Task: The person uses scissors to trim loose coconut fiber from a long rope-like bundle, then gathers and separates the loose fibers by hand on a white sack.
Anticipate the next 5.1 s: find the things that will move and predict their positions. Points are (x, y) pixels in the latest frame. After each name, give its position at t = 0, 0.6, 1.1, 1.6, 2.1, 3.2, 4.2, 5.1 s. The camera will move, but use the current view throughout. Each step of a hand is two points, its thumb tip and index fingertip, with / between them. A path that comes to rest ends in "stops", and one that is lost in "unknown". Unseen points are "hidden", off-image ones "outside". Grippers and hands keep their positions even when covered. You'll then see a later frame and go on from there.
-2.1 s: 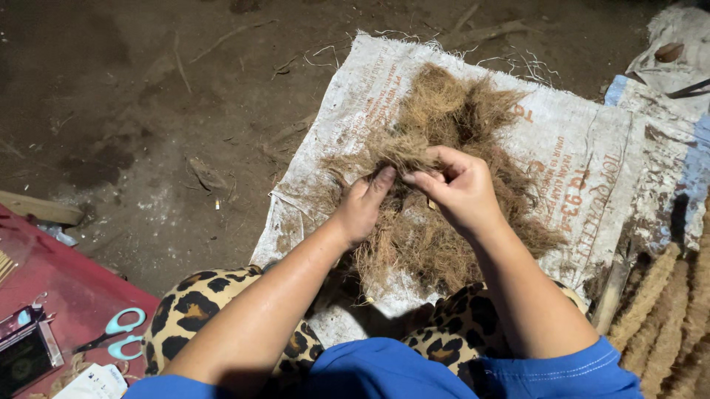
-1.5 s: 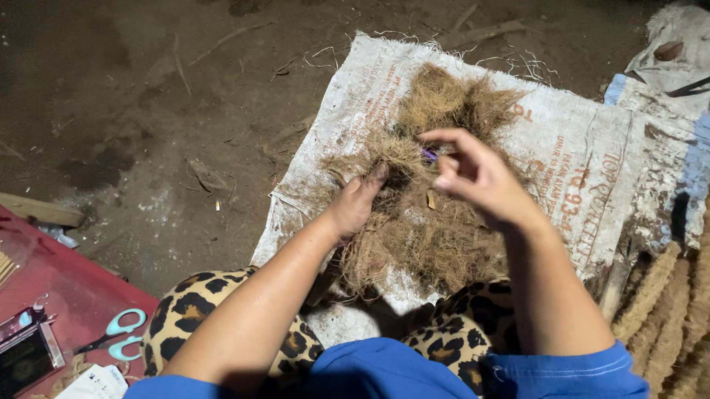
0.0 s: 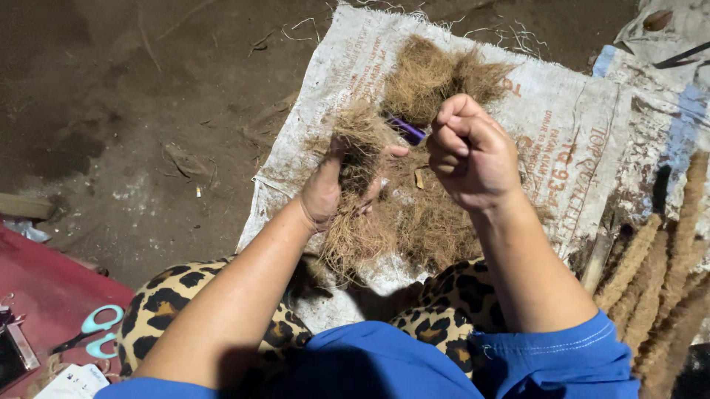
rope-like coconut fiber bundle: (355, 177) (369, 189) (348, 180) (340, 169) (390, 201) (375, 170) (376, 172) (370, 178)
left hand: (334, 147)/(398, 156) (353, 157)/(390, 173) (323, 149)/(370, 161) (323, 133)/(373, 149) (402, 187)/(392, 204) (363, 139)/(365, 143) (365, 142)/(373, 138) (348, 150)/(381, 150)
right hand: (451, 119)/(447, 120) (482, 93)/(486, 86) (471, 112)/(469, 108) (512, 102)/(501, 110) (432, 146)/(426, 137) (403, 165)/(399, 169) (402, 168)/(401, 168) (451, 133)/(453, 135)

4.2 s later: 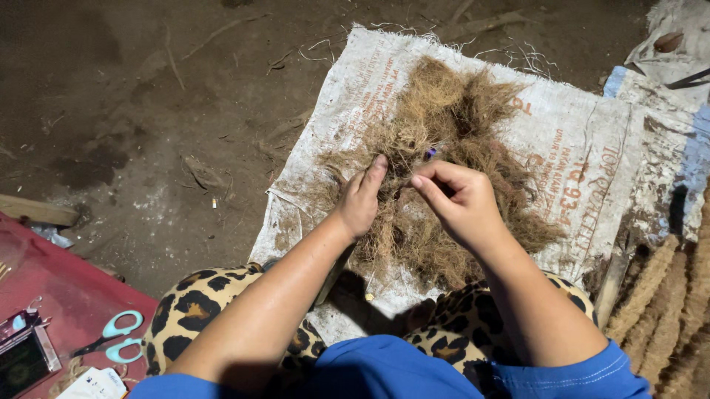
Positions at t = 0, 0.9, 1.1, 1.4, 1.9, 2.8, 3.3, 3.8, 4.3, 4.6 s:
rope-like coconut fiber bundle: (388, 186) (382, 192) (382, 195) (398, 214) (406, 230) (388, 209) (378, 195) (385, 198) (396, 211) (395, 211)
left hand: (378, 158)/(386, 153) (361, 165)/(393, 165) (366, 172)/(392, 167) (391, 191)/(406, 194) (414, 213)/(392, 234) (393, 176)/(397, 184) (382, 169)/(398, 192) (386, 182)/(400, 192) (395, 196)/(412, 185) (395, 205)/(414, 192)
right hand: (414, 183)/(413, 183) (462, 150)/(464, 152) (461, 147)/(463, 151) (450, 144)/(449, 148) (441, 162)/(444, 168) (403, 200)/(405, 196) (418, 181)/(425, 184) (423, 177)/(431, 178) (433, 182)/(415, 161) (435, 177)/(424, 174)

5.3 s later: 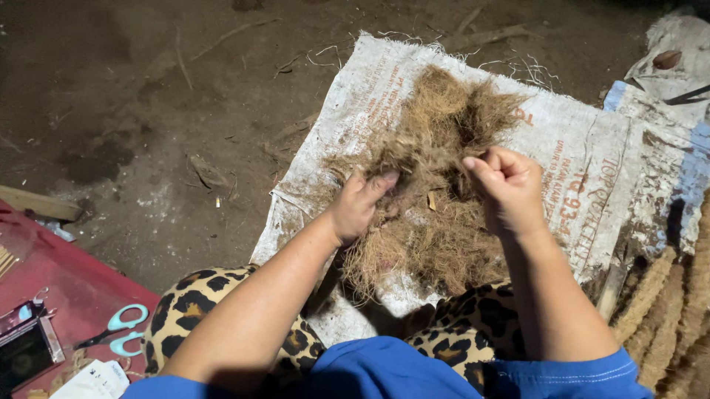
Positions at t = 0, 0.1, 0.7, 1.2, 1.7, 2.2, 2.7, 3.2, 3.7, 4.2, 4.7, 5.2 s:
rope-like coconut fiber bundle: (390, 195) (391, 195) (404, 201) (429, 206) (428, 211) (421, 207) (416, 213) (410, 205) (406, 205) (403, 210) (407, 208) (415, 199)
left hand: (389, 182)/(403, 171) (388, 173)/(391, 169) (421, 175)/(411, 184) (441, 210)/(404, 220) (453, 216)/(425, 223) (431, 196)/(432, 198) (432, 194)/(430, 207) (425, 189)/(422, 204) (407, 177)/(420, 177) (408, 175)/(427, 181) (405, 170)/(417, 168) (424, 194)/(423, 145)
right hand: (470, 164)/(500, 188) (469, 167)/(500, 191) (453, 192)/(465, 191) (503, 216)/(520, 202) (488, 189)/(491, 184) (490, 202)/(503, 165) (449, 189)/(451, 162) (449, 181)/(442, 165) (444, 180)/(438, 178) (441, 188)/(434, 179) (439, 184)/(443, 191) (445, 170)/(441, 176)

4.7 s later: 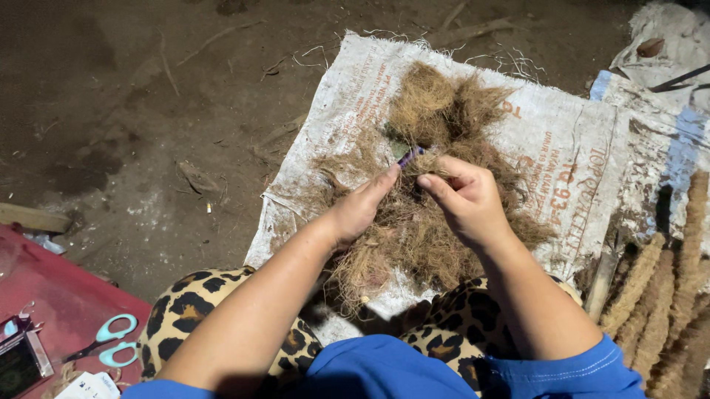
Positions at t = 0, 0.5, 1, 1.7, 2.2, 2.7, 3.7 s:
rope-like coconut fiber bundle: (394, 205) (400, 195) (401, 194) (401, 192) (384, 182) (387, 189) (469, 267)
left hand: (390, 167)/(404, 164) (408, 190)/(406, 141) (408, 186)/(404, 152) (406, 188)/(397, 139) (386, 168)/(377, 131) (392, 174)/(385, 139) (482, 262)/(483, 234)
right hand: (423, 179)/(428, 186) (429, 165)/(426, 171) (448, 160)/(456, 133) (431, 159)/(428, 153) (470, 175)/(470, 180) (488, 164)/(482, 185) (487, 168)/(485, 181)

